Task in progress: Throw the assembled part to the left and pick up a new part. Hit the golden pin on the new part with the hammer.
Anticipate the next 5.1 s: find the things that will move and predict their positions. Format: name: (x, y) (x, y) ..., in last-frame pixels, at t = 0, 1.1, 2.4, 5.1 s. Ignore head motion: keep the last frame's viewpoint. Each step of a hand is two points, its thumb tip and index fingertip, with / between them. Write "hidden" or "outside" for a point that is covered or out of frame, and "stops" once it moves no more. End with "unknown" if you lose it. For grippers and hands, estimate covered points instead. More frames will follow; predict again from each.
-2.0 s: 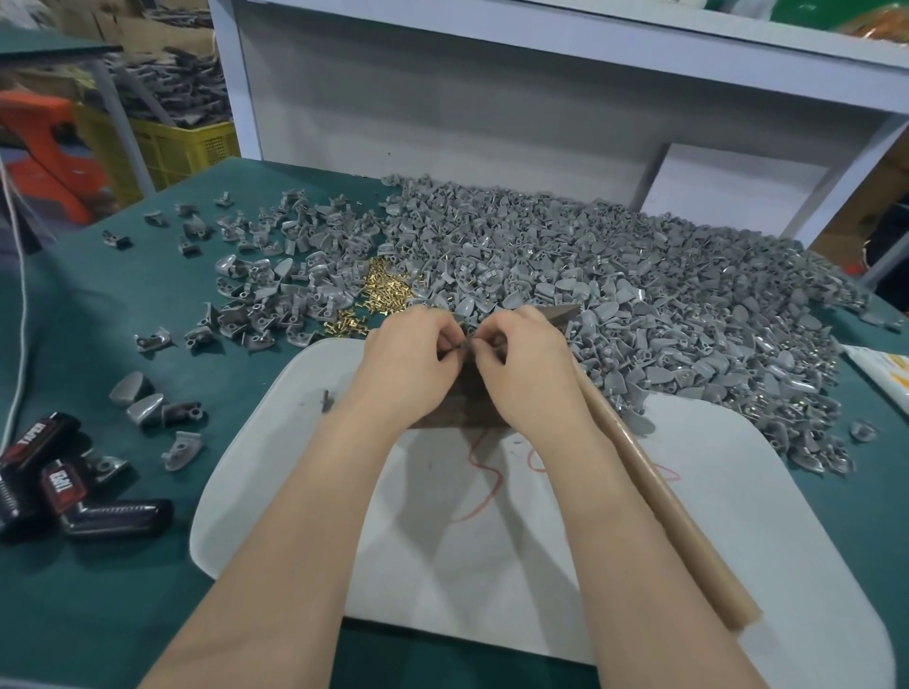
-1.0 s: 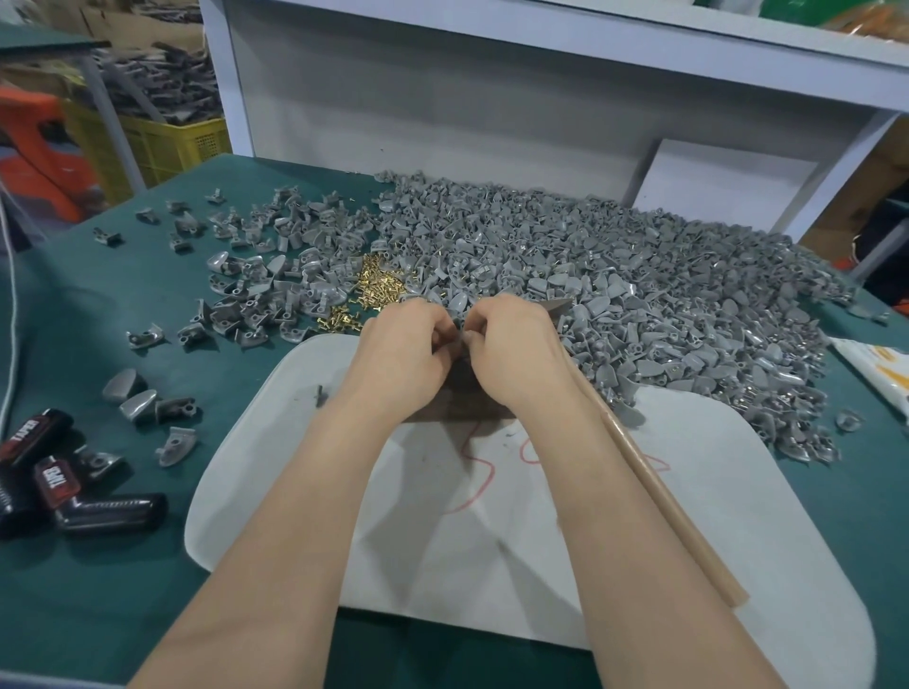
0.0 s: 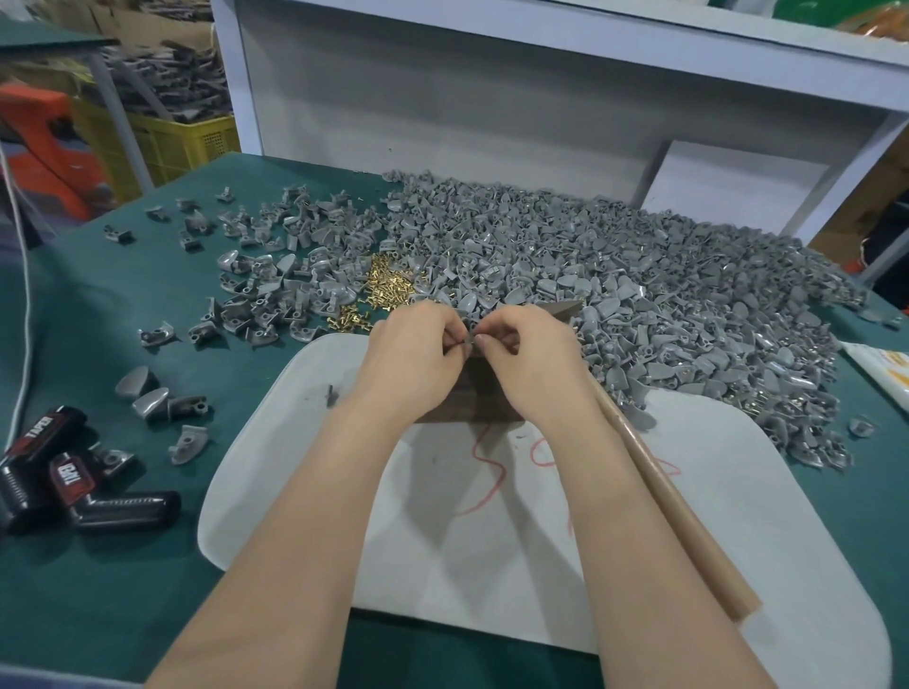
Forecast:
wooden-handled hammer: (631, 443) (631, 443) (597, 331) (666, 486)
left hand: (464, 341)/(467, 342) (467, 339)/(468, 342) (457, 342)/(455, 348) (283, 217)/(269, 183)
right hand: (479, 335)/(470, 331) (482, 334)/(475, 335) (565, 304)/(562, 248) (324, 297)/(316, 294)

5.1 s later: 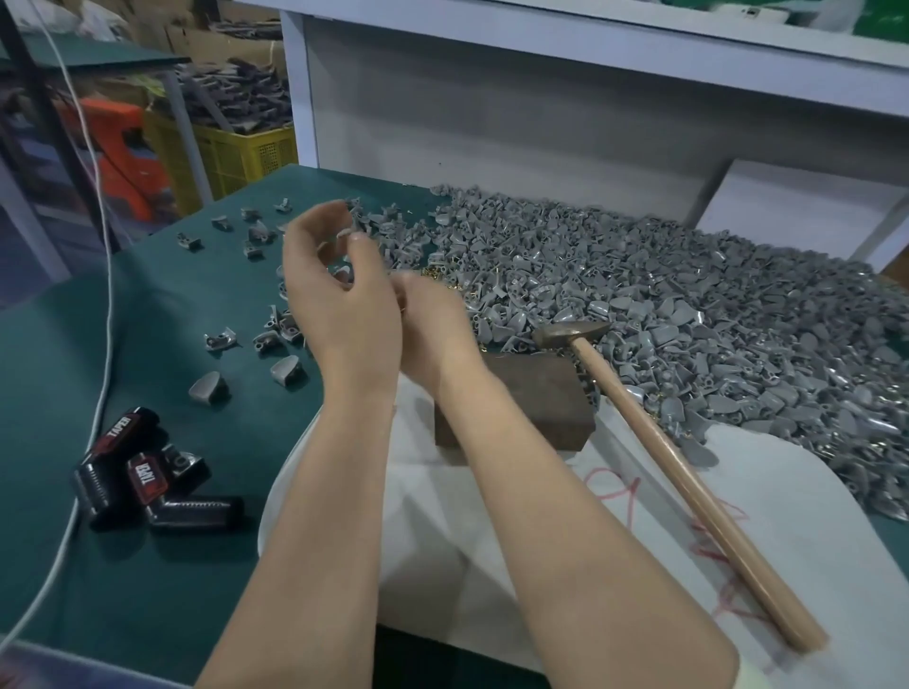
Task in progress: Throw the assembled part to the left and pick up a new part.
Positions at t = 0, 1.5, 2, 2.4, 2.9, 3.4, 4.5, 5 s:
small gray plastic part: hidden (499, 293) (459, 290) (419, 269) (438, 275) (524, 328) (534, 346) (535, 364)
tiny golden pin: hidden hidden hidden hidden hidden (542, 307) (556, 343) (556, 362)
left hand: (354, 237)/(344, 204) (492, 288)/(491, 287) (460, 281)/(458, 289) (411, 263)/(412, 272) (435, 271)/(439, 274) (520, 327)/(516, 329) (526, 349)/(517, 350) (526, 360)/(513, 368)
right hand: (382, 313)/(374, 309) (507, 295)/(499, 295) (535, 334)/(523, 335) (479, 352)/(490, 364) (481, 335)/(482, 321) (542, 302)/(538, 298) (575, 349)/(558, 341) (571, 360)/(555, 354)

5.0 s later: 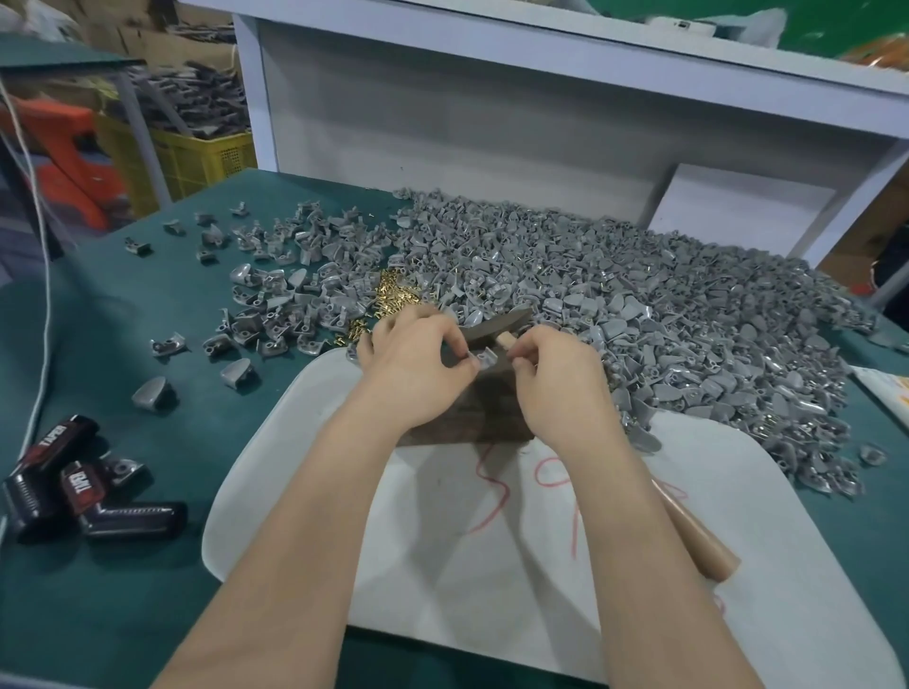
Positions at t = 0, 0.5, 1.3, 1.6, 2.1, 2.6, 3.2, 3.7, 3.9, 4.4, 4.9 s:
tiny golden pin: (508, 357) (497, 355) hidden hidden hidden hidden hidden hidden (485, 367) hidden hidden
right hand: (522, 354)/(507, 349) (504, 352)/(496, 354) (490, 350)/(482, 343) (487, 344)/(480, 336) (486, 353)/(479, 357) (491, 359)/(481, 359) (486, 351)/(479, 354) (488, 352)/(480, 351) (533, 337)/(523, 334) (486, 360)/(483, 355) (483, 356)/(482, 356)

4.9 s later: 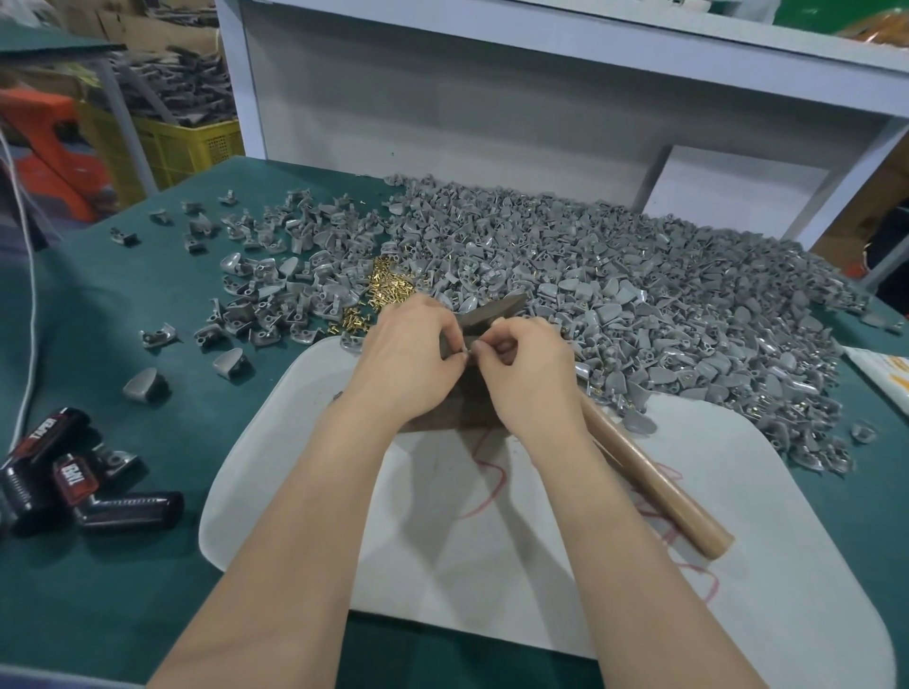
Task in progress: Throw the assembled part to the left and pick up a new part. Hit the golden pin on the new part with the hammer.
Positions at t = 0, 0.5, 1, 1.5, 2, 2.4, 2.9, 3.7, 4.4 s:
wooden-handled hammer: (594, 420) (594, 420) (594, 420) (555, 384) (590, 359) (605, 367) (635, 315) (571, 407) (571, 407)
small gray plastic part: (470, 352) (470, 353) (468, 353) (478, 353) (471, 349) (469, 351) (472, 351) (451, 289) hidden
left hand: (467, 351)/(462, 354) (462, 352)/(462, 354) (458, 353)/(462, 354) (469, 353)/(462, 357) (463, 344)/(457, 351) (458, 349)/(455, 354) (464, 351)/(461, 359) (449, 292)/(454, 276) (316, 275)/(314, 247)
right hand: (478, 341)/(477, 342) (479, 341)/(477, 342) (480, 336)/(477, 340) (543, 356)/(548, 359) (567, 343)/(569, 339) (567, 357)/(552, 296) (613, 311)/(624, 232) (515, 274)/(504, 266) (420, 316)/(412, 307)

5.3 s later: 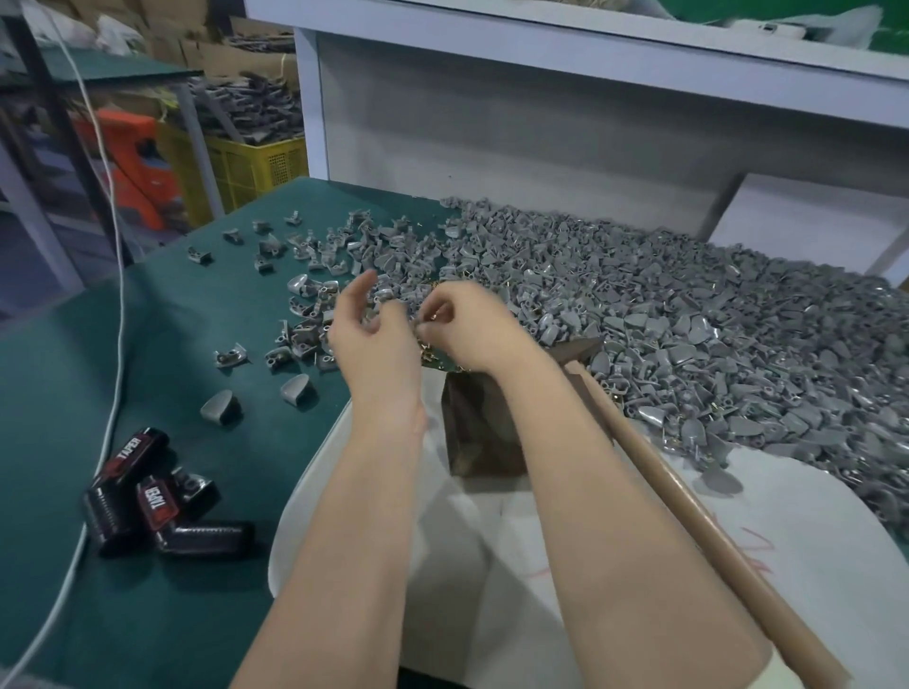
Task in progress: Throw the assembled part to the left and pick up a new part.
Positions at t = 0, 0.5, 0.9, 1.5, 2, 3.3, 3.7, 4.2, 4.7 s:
small gray plastic part: (413, 325) (403, 283) (447, 283) (545, 392) stops
left hand: (390, 303)/(380, 267) (406, 289)/(394, 288) (444, 289)/(436, 288) (545, 383)/(543, 387) (545, 387)/(539, 391) (545, 390)/(540, 394) (539, 385)/(540, 394) stops
right hand: (418, 326)/(416, 326) (447, 356)/(450, 346) (459, 321)/(454, 326) (556, 384)/(551, 383) (558, 371)/(549, 364) (549, 382)/(543, 385) stops

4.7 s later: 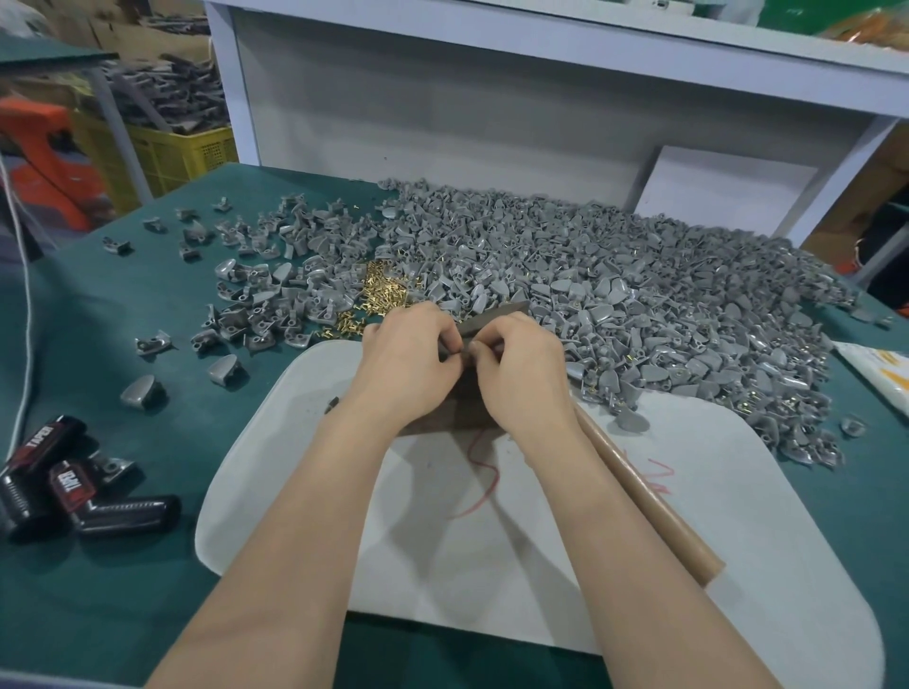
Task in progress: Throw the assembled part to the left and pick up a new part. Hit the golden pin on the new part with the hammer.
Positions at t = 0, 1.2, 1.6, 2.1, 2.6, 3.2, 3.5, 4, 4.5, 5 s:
wooden-handled hammer: (599, 443) (603, 321) (576, 382) (584, 369) (569, 410) (602, 420) stops
small gray plastic part: (467, 355) (465, 350) (461, 354) (462, 349) (464, 334) hidden hidden hidden hidden hidden
small gray plastic part: hidden hidden hidden hidden hidden hidden hidden hidden (354, 275) (299, 261)
left hand: (460, 348)/(461, 353) (454, 347)/(455, 358) (456, 348)/(455, 354) (454, 346)/(455, 354) (455, 327)/(456, 329) (279, 294)/(270, 267) (266, 297)/(253, 272) (261, 298)/(248, 272) (334, 262)/(346, 260) (300, 262)/(292, 259)
right hand: (475, 339)/(471, 349) (573, 315)/(575, 239) (536, 357)/(498, 295) (548, 361)/(528, 301) (522, 317)/(537, 312) (417, 297)/(416, 280) (381, 308)/(377, 288) (357, 306)/(345, 308) (365, 275)/(350, 267) (359, 322)/(359, 311)

